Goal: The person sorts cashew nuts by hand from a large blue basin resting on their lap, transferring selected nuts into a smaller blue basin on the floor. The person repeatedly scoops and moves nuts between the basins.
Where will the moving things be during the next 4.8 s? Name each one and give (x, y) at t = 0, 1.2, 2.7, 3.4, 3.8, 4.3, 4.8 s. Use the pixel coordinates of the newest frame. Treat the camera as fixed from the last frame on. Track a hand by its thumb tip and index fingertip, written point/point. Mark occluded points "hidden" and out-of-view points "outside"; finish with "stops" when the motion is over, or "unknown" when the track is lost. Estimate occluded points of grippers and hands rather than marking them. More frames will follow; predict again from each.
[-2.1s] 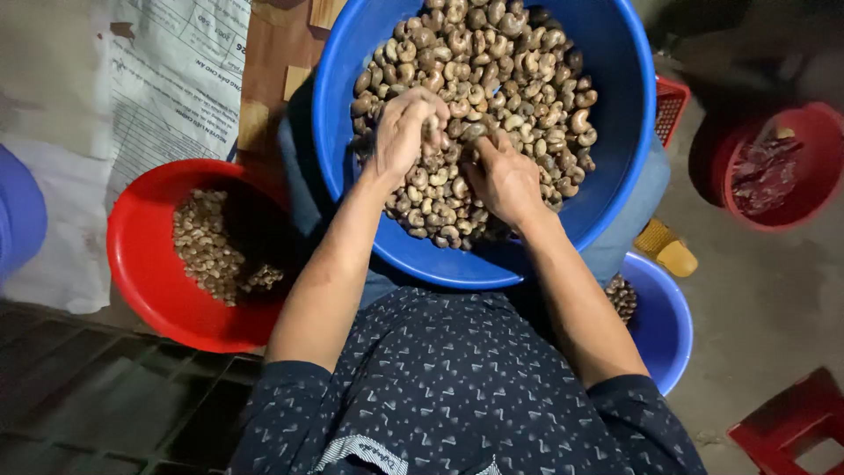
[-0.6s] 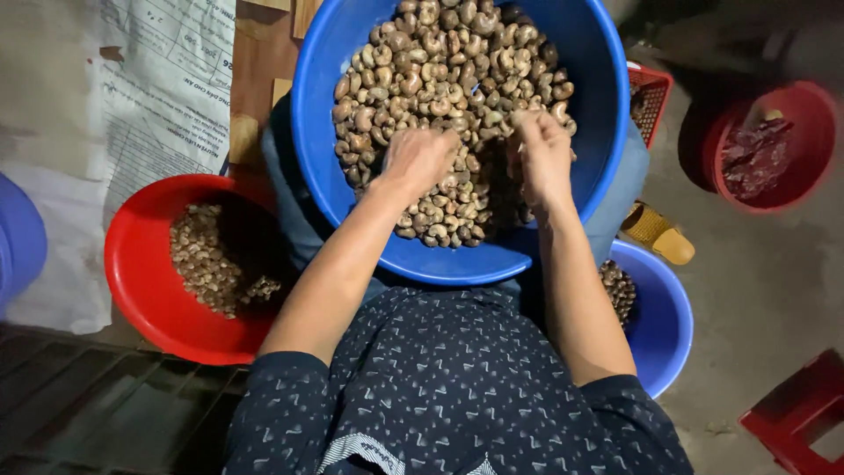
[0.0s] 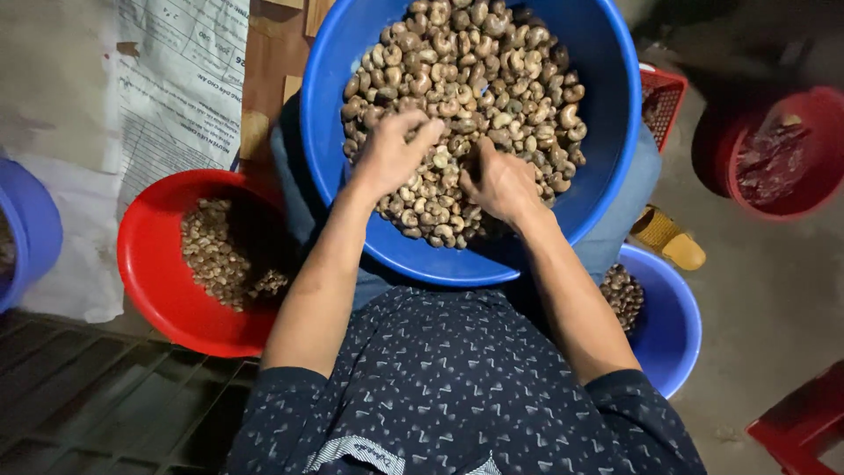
handful of cashew nuts: hidden hidden hidden hidden (433, 150) (481, 176) (677, 252)
left hand: (432, 131)/(431, 148) (443, 163)/(436, 156) (434, 161)/(425, 153) (424, 153)/(423, 151) (424, 120)/(430, 118) (515, 186)/(520, 157) (436, 168)/(444, 172)
right hand: (462, 179)/(480, 161) (474, 149)/(483, 147) (491, 122)/(488, 137) (453, 156)/(455, 151) (447, 158)/(445, 159) (498, 123)/(469, 144) (706, 225)/(691, 223)

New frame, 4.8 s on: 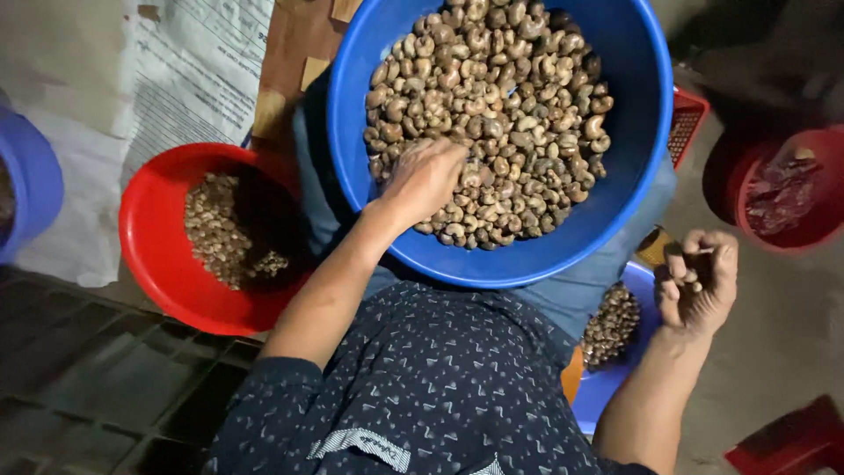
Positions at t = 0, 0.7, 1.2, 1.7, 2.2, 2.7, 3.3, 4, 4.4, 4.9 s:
handful of cashew nuts: (691, 274) (639, 316) hidden hidden hidden hidden hidden hidden hidden hidden
left hand: (457, 166)/(465, 171) (473, 171)/(472, 163) (479, 198)/(480, 189) (465, 162)/(477, 175) (467, 193)/(466, 187) (464, 196)/(465, 187) (472, 184)/(468, 174) (465, 164)/(466, 151) (470, 176)/(470, 159) (467, 114)/(472, 136)
right hand: (724, 250)/(708, 247) (643, 291)/(652, 291) (545, 206)/(549, 181) (487, 220)/(490, 203) (501, 198)/(503, 180) (487, 200)/(494, 189) (536, 174)/(526, 161) (480, 195)/(482, 171) (521, 166)/(540, 154) (507, 139)/(530, 126)

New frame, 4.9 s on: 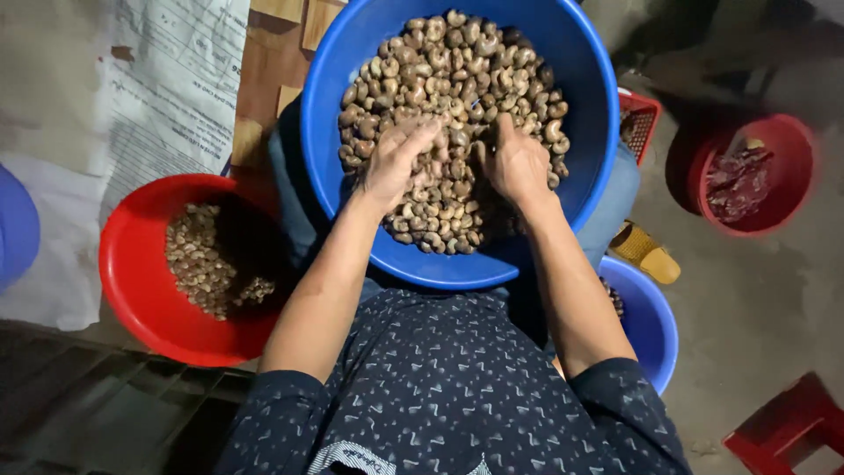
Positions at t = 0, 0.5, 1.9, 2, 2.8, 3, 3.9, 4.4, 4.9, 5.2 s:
handful of cashew nuts: (427, 156) hidden hidden hidden (450, 110) (471, 158) (652, 273) (610, 320) hidden hidden
left hand: (435, 123)/(442, 142) (479, 152)/(480, 127) (500, 95)/(489, 111) (495, 105)/(490, 105) (450, 74)/(449, 89) (472, 93)/(470, 103) (426, 97)/(432, 54) (435, 84)/(437, 75) (431, 131)/(429, 120) (430, 110)/(425, 109)
right hand: (478, 146)/(497, 133) (565, 123)/(549, 137) (576, 111)/(561, 138) (569, 120)/(554, 150) (491, 117)/(494, 125) (482, 126)/(466, 138) (690, 255)/(655, 253) (614, 305)/(635, 311) (497, 144)/(504, 128) (430, 118)/(444, 106)

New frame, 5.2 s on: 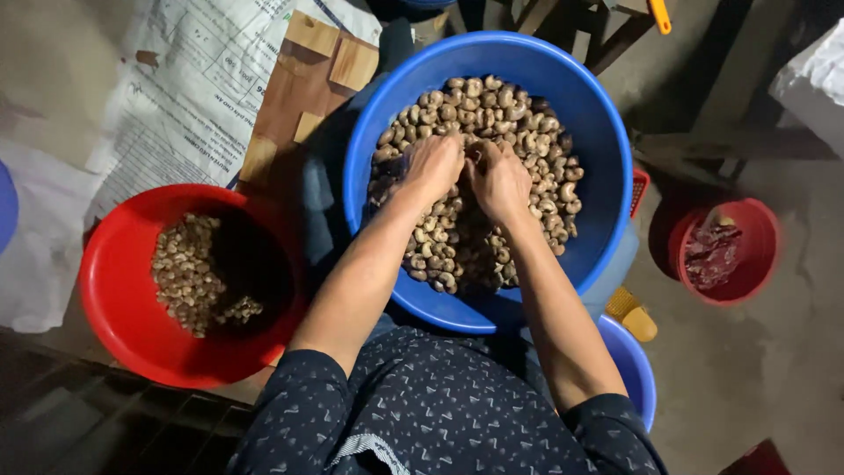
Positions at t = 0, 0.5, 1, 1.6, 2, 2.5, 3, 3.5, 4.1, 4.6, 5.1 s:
handful of cashew nuts: hidden hidden hidden hidden (454, 133) hidden hidden hidden (472, 153) (458, 161) (445, 167)
left hand: (464, 157)/(457, 155) (484, 154)/(473, 156) (474, 134)/(474, 141) (487, 131)/(478, 130) (468, 108)/(484, 106) (483, 194)/(479, 186) (463, 176)/(465, 164) (494, 157)/(480, 174) (486, 126)/(497, 135) (442, 199)/(435, 186) (443, 179)/(426, 178)
right hand: (463, 164)/(476, 155) (527, 164)/(530, 168) (527, 166)/(526, 179) (478, 163)/(486, 155) (473, 154)/(481, 164) (547, 182)/(538, 198) (497, 175)/(504, 167) (517, 166)/(519, 161) (500, 168)/(511, 163) (564, 152)/(542, 156) (464, 185)/(468, 185)

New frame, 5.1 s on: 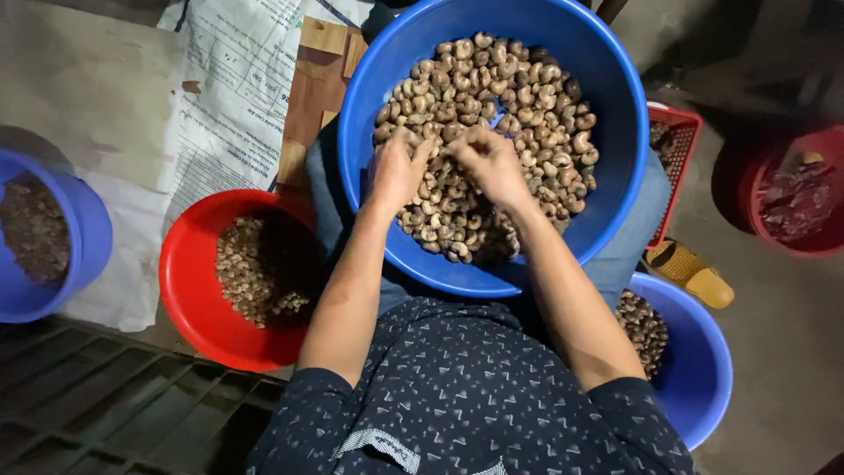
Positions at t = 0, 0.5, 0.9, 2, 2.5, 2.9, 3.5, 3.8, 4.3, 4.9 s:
handful of cashew nuts: (420, 128) (412, 137) (400, 128) (411, 122) (418, 130) (423, 135) (430, 142) hidden hidden hidden
left hand: (434, 145)/(419, 146) (397, 105)/(408, 116) (407, 95)/(411, 105) (412, 87)/(429, 94) (445, 158)/(443, 146) (450, 150)/(444, 147) (450, 114)/(452, 119) (446, 157)/(442, 156) (444, 173)/(438, 158) (444, 188)/(433, 169)
right hand: (451, 146)/(457, 147) (438, 173)/(445, 159) (503, 130)/(485, 127) (486, 164)/(462, 147) (471, 142)/(468, 139) (539, 112)/(516, 121) (459, 188)/(458, 164) (471, 182)/(474, 173) (457, 177)/(458, 161) (451, 174)/(453, 161)

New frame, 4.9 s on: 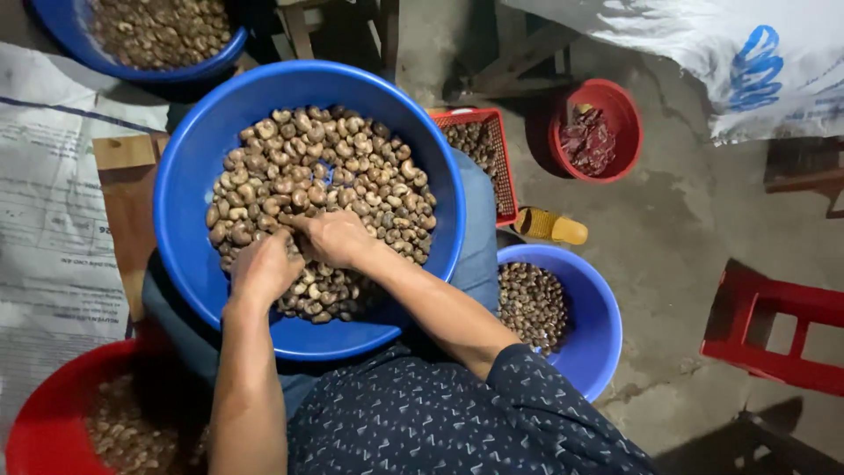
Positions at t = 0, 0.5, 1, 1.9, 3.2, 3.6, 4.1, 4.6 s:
handful of cashew nuts: hidden (300, 244) (326, 236) (554, 309) hidden hidden hidden hidden
left hand: (305, 259)/(287, 245) (280, 207)/(268, 196) (338, 221)/(340, 203) (357, 220)/(355, 200) (325, 178)/(334, 168) (328, 182)/(341, 175) (361, 199)/(360, 197) (329, 174)/(336, 184)
right hand: (302, 245)/(300, 232) (285, 198)/(280, 233) (322, 189)/(305, 195) (574, 289)/(555, 289) (382, 208)/(386, 195) (384, 196)/(385, 186) (409, 156)/(395, 166) (374, 187)/(385, 179)

